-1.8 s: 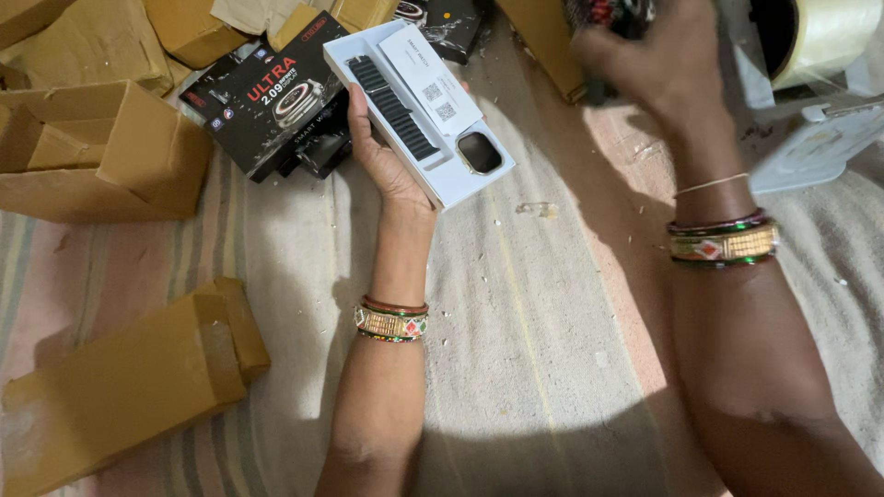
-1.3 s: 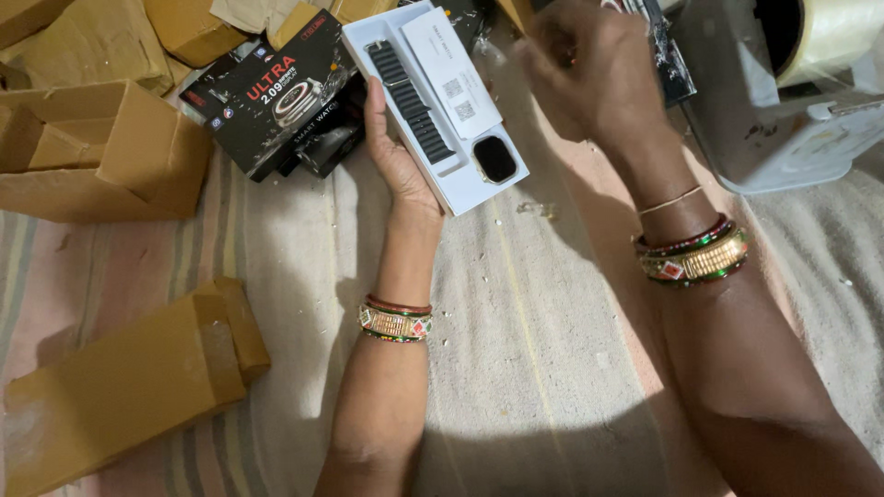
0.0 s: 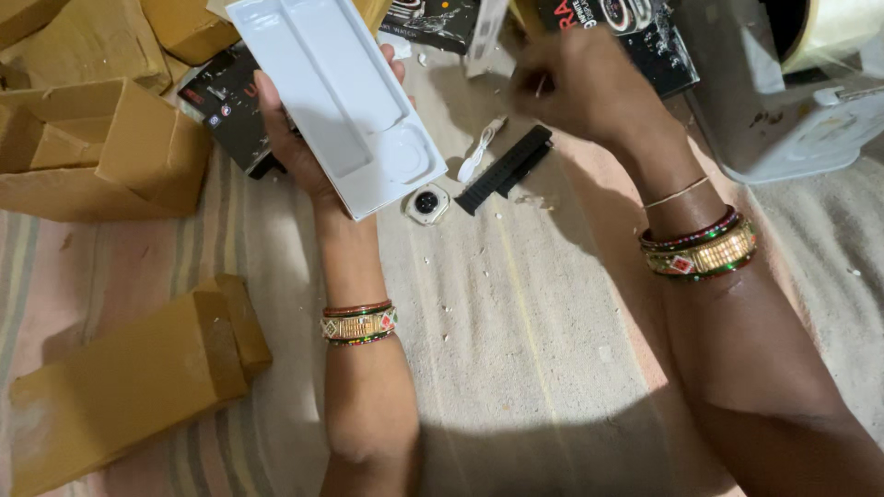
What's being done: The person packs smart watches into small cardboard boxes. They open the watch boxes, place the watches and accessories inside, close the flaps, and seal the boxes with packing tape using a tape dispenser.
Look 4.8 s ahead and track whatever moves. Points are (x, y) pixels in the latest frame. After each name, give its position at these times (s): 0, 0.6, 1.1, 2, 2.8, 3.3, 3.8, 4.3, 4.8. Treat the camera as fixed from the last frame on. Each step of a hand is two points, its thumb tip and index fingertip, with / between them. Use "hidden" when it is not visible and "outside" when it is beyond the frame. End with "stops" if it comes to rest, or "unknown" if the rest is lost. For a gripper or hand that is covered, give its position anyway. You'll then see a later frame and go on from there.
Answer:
white watch box tray: (338, 97) (369, 103) (463, 114) (454, 108) (349, 98) (356, 101) (382, 100) (417, 103) (364, 105)
black ribbed watch strap: (504, 170) (499, 155) (499, 62) (434, 103) (324, 109) (332, 110) (358, 107) (393, 108) (345, 116)
smart watch body: (427, 203) (427, 203) hidden hidden (452, 193) (508, 55) (508, 62) (467, 166) (427, 140)
left hand: (252, 86)/(339, 25) (290, 91)/(366, 38) (398, 95)/(441, 81) (400, 96)/(450, 76) (268, 106)/(316, 41) (280, 103)/(333, 46) (315, 79)/(383, 43) (343, 69)/(430, 43) (291, 94)/(354, 48)
right hand: (523, 99)/(515, 87) (533, 168)/(532, 146) (509, 66)/(516, 57) (458, 123)/(458, 97) (449, 213)/(448, 197) (546, 9)/(501, 33) (507, 84)/(497, 54) (473, 163)/(472, 132) (509, 100)/(509, 67)

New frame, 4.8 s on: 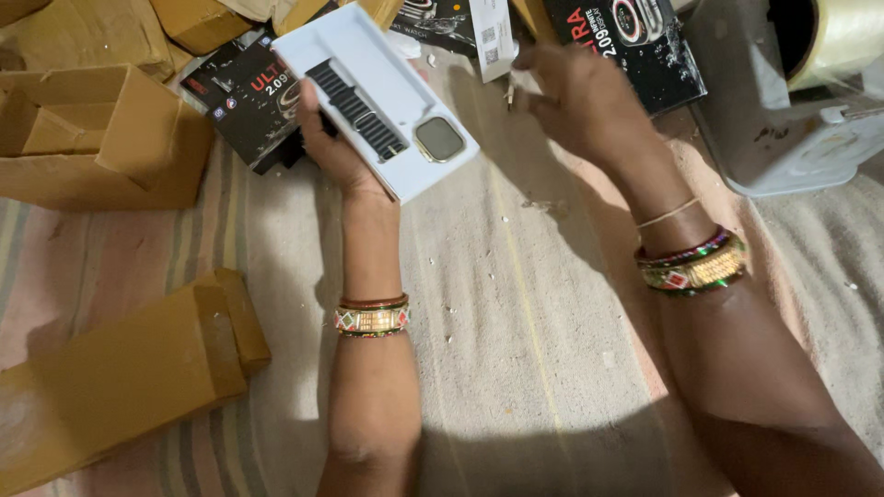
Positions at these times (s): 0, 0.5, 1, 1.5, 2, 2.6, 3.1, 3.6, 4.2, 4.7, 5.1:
white watch box tray: (376, 99) (379, 94) (429, 94) (403, 99) (401, 95) (408, 97) (414, 99) (417, 99) (449, 109) (418, 140) hidden
black ULTRA watch box lid: (628, 37) (628, 37) (628, 37) (628, 37) (628, 37) (628, 37) (628, 37) (612, 24) (515, 60) (412, 101) (413, 101)
black ribbed watch strap: (355, 110) (359, 105) (415, 111) (380, 110) (381, 106) (393, 105) (398, 127) (401, 129) (429, 129) hidden hidden
smart watch body: (438, 138) (443, 133) (489, 165) (463, 139) (462, 137) (468, 135) (474, 134) (475, 137) (506, 151) hidden hidden
white charging cable: (512, 91) (513, 78) (415, 69) (421, 74) (420, 74) (426, 72) (431, 70) (435, 73) (466, 87) hidden hidden
white paper manual: (492, 34) (492, 34) (492, 34) (492, 34) (501, 53) (395, 71) (393, 89) (397, 87) (428, 97) hidden hidden
left hand: (303, 84)/(367, 41) (307, 84)/(363, 43) (364, 73)/(404, 60) (331, 90)/(394, 40) (329, 84)/(381, 40) (339, 85)/(387, 52) (339, 82)/(403, 35) (344, 79)/(398, 36) (381, 87)/(423, 62) (368, 96)/(403, 74) (357, 103)/(390, 72)
right hand: (521, 102)/(523, 70) (521, 94)/(521, 86) (457, 117)/(457, 89) (490, 112)/(485, 65) (504, 76)/(517, 38) (430, 114)/(415, 77) (506, 66)/(509, 38) (573, 106)/outside (549, 51)/(521, 47) (442, 169)/(448, 71) (447, 189)/(437, 89)

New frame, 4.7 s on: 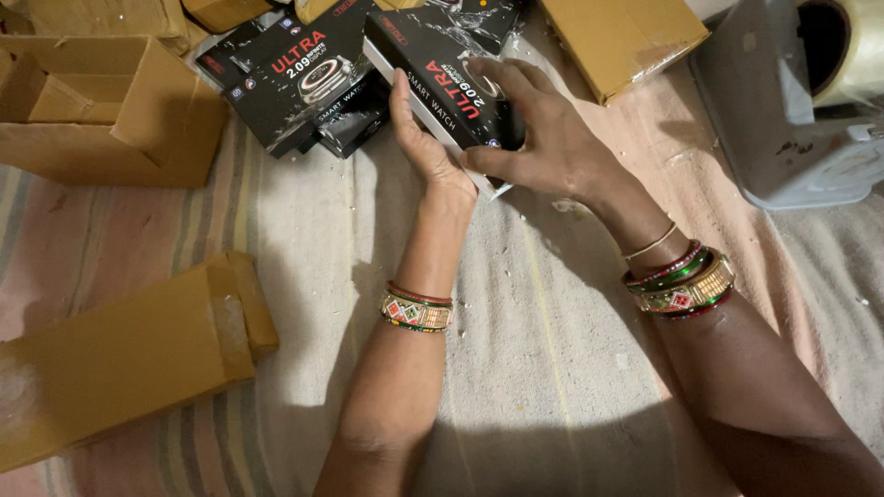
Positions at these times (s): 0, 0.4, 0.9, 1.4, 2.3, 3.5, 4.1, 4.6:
black ULTRA watch box lid: (449, 90) (452, 90) (562, 121) (572, 126) (526, 109) (572, 102) (579, 93) (563, 56)
worn taped brown cardboard box: (119, 17) (119, 17) (119, 17) (119, 17) (119, 17) (119, 17) (119, 17) outside
left hand: (393, 80)/(427, 60) (382, 87)/(415, 57) (525, 86)/(534, 94) (528, 93)/(518, 97) (511, 82)/(512, 85) (200, 49)/(123, 36) (117, 33)/(57, 5) outside/(155, 5)
right hand: (469, 163)/(481, 60) (472, 184)/(467, 78) (659, 38)/outside (661, 58)/outside (538, 93)/(535, 73) (580, 88)/(572, 89) (577, 96)/(573, 92) (577, 90)/(569, 86)

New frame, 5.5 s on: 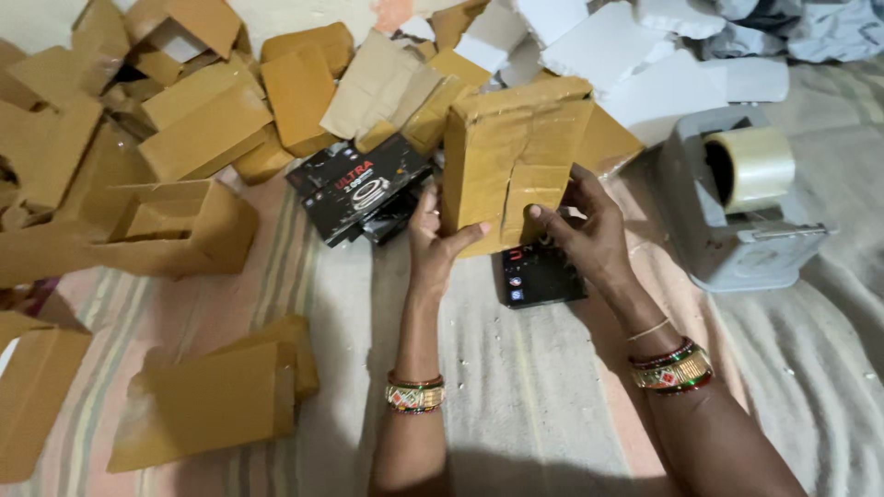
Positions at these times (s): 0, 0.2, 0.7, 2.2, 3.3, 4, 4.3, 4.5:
worn taped brown cardboard box: (514, 166) (551, 230) (492, 159) (501, 211) (474, 227) (471, 232) (467, 232) (475, 237)
left hand: (489, 225)/(464, 180) (496, 230)/(479, 211) (484, 222)/(451, 195) (473, 232)/(467, 197) (453, 202)/(418, 163) (452, 213)/(458, 205) (370, 195)/(373, 193) (366, 197)/(346, 184)
right hand: (536, 210)/(556, 164) (534, 207)/(562, 151) (527, 199)/(558, 154) (501, 187)/(520, 125) (477, 216)/(467, 151) (476, 221)/(477, 158) (478, 217)/(473, 160) (486, 210)/(479, 161)

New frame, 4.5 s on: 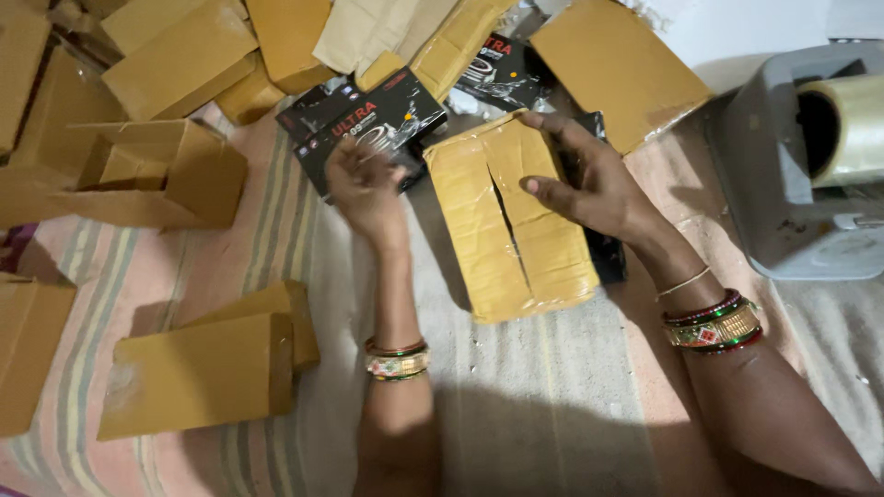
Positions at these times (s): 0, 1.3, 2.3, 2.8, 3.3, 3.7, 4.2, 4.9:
worn taped brown cardboard box: (511, 218) (489, 166) (542, 224) (527, 240) (527, 233) (529, 229) (520, 196) (513, 232)
left hand: (378, 151)/(353, 134) (479, 141)/(392, 83) (511, 159)/(483, 122) (498, 181)/(453, 149) (491, 167)/(462, 147) (479, 162)/(462, 150) (465, 158)/(452, 155) (489, 201)/(394, 170)
right hand: (527, 183)/(523, 116) (530, 159)/(524, 121) (544, 162)/(565, 85) (518, 238)/(515, 195) (533, 295)/(527, 239) (527, 254)/(520, 243) (619, 207)/(632, 215) (533, 238)/(588, 104)

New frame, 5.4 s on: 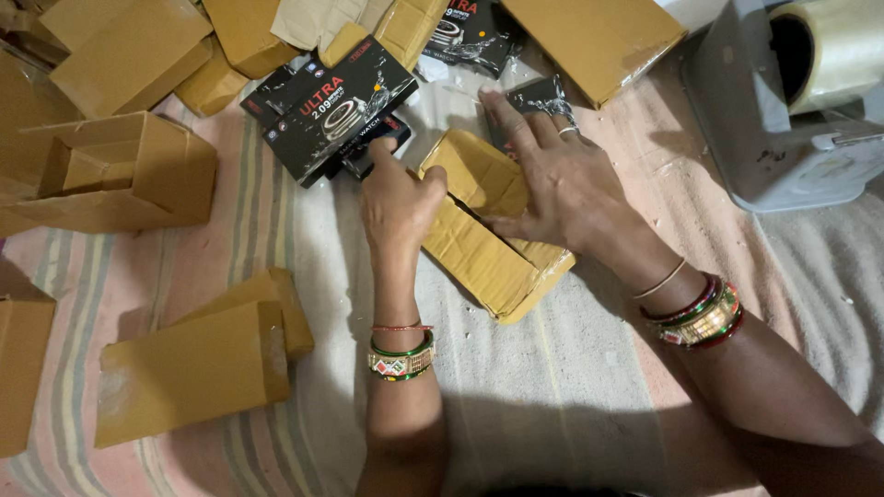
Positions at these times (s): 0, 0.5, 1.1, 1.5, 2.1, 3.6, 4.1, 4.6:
worn taped brown cardboard box: (490, 225) (499, 193) (525, 147) (535, 140) (557, 105) (554, 77) (533, 99) (543, 126)
left hand: (434, 170)/(388, 141) (432, 153)/(416, 123) (574, 240)/(538, 157) (569, 241)/(568, 179) (585, 197)/(590, 178) (535, 164)/(507, 175) (488, 150)/(478, 171) (545, 211)/(504, 165)
right hand: (495, 231)/(504, 92) (500, 177)/(560, 45) (528, 151)/(614, 17) (554, 124)/(642, 13) (565, 103)/(670, 1) (592, 87)/outside (584, 77)/outside (551, 132)/outside

